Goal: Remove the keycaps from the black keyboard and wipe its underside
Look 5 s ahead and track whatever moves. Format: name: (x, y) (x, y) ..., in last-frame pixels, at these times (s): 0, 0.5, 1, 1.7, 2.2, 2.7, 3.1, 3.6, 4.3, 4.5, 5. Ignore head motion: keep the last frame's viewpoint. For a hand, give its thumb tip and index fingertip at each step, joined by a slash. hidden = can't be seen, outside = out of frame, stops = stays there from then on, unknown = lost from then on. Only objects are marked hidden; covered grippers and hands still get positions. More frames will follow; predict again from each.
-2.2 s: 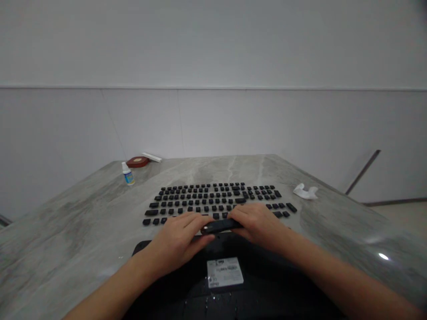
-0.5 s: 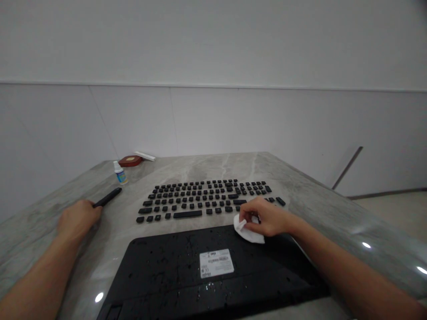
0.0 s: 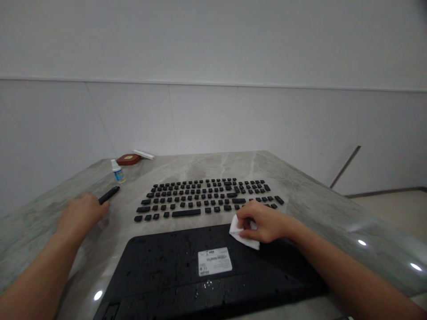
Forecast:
white cleaning wipe: (243, 234) (242, 234) (239, 234) (232, 254) (223, 238) (219, 256) (212, 281) (125, 270) (143, 245) (95, 317) (99, 311)
right hand: (243, 236)/(243, 233) (243, 237)/(243, 233) (239, 237)/(240, 233) (243, 259)/(243, 260) (226, 241)/(223, 241) (232, 259)/(223, 262) (224, 283)/(220, 286) (137, 284)/(135, 276) (153, 261)/(155, 260) outside/(126, 306) outside/(132, 295)

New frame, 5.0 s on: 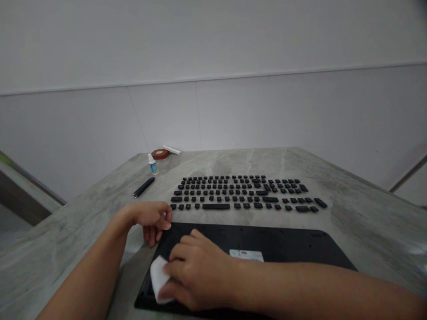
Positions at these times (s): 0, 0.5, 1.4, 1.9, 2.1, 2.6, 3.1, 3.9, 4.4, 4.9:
white cleaning wipe: (161, 279) (164, 266) (175, 244) (176, 243) (176, 243) (164, 284) (174, 254) (180, 269) (196, 290) (193, 280)
left hand: (173, 234)/(168, 224) (173, 232)/(168, 225) (153, 297)/(158, 279) (171, 308)/(151, 284) (168, 299)/(151, 289) (149, 290)/(146, 304) (149, 301)/(142, 313) (150, 302)/(143, 316) (146, 299)/(142, 311) (154, 273)/(161, 260)
right hand: (161, 294)/(175, 272) (164, 301)/(162, 270) (180, 256)/(180, 254) (181, 255)/(180, 252) (180, 257)/(180, 252) (180, 296)/(176, 293) (182, 264)/(181, 263) (194, 261)/(170, 271) (202, 296)/(190, 301) (197, 307)/(188, 301)

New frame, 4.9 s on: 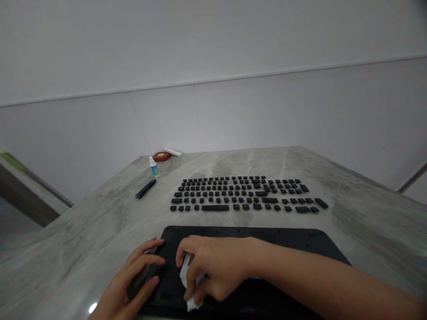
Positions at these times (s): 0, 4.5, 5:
white cleaning wipe: (191, 281) (302, 229) (300, 228)
right hand: (193, 307)/(186, 301) (304, 241)/(287, 230) (301, 238)/(286, 228)

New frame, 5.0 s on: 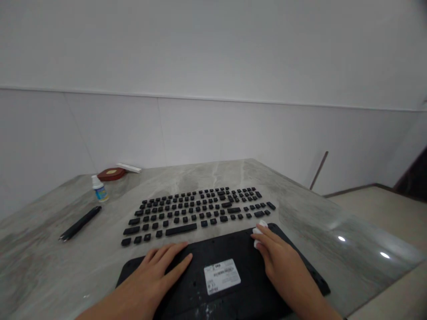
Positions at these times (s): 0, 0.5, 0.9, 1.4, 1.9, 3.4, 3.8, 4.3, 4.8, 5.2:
white cleaning wipe: (260, 232) (259, 232) (251, 235) (199, 248) (202, 244) (204, 245) (202, 245) (198, 244) (200, 240) (206, 238)
left hand: outside/(195, 257) outside/(197, 258) outside/(195, 256) (172, 316)/(197, 256) (170, 317)/(196, 256) outside/(196, 255) outside/(195, 254) outside/(195, 254) outside/(190, 258) (138, 257)/(137, 266)
right hand: (261, 243)/(249, 236) (259, 243)/(249, 236) (253, 246)/(241, 237) (208, 251)/(187, 256) (209, 242)/(194, 252) (206, 249)/(190, 256) (200, 247)/(189, 257) (203, 247)/(191, 254) (204, 245)/(194, 250) (204, 244)/(195, 250)

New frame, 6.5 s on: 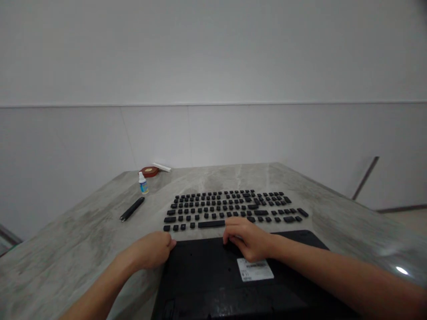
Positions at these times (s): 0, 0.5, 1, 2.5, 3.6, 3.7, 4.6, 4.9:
white cleaning wipe: (214, 241) (199, 245) (196, 240) (180, 242) (181, 245) (180, 245) (180, 249) (164, 262)
left hand: (175, 241)/(170, 253) (173, 238)/(166, 251) (176, 243)/(160, 260) (183, 243)/(175, 247) (177, 249)/(182, 252) (176, 251)/(180, 254) (176, 251)/(184, 254) (163, 255)/(166, 261)
right hand: (235, 241)/(228, 247) (200, 249)/(187, 244) (204, 243)/(192, 242) (184, 244)/(180, 245) (195, 248)/(191, 249) (196, 247)/(191, 248) (193, 250)/(196, 244) (193, 251)/(199, 245)

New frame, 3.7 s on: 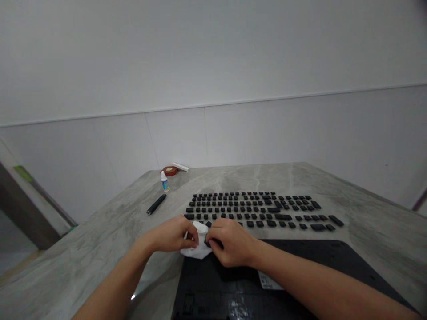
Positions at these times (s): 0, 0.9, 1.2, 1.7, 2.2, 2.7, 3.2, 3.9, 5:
white cleaning wipe: (198, 242) (198, 245) (184, 255) (199, 247) (217, 258) (212, 255) (213, 248) (216, 251) (227, 269)
left hand: (194, 247)/(198, 250) (194, 246)/(202, 251) (182, 249)/(186, 255) (194, 245)/(197, 255) (217, 243)/(219, 253) (193, 228)/(189, 237) (203, 232)/(191, 247) (205, 303)/(217, 227) (209, 316)/(224, 236)
right hand: (213, 245)/(208, 245) (210, 248)/(213, 243) (210, 249)/(216, 244) (210, 248)/(216, 243) (217, 228)/(217, 231) (210, 256)/(213, 238) (213, 246)/(216, 236) (220, 249)/(219, 243) (227, 272)/(224, 253)

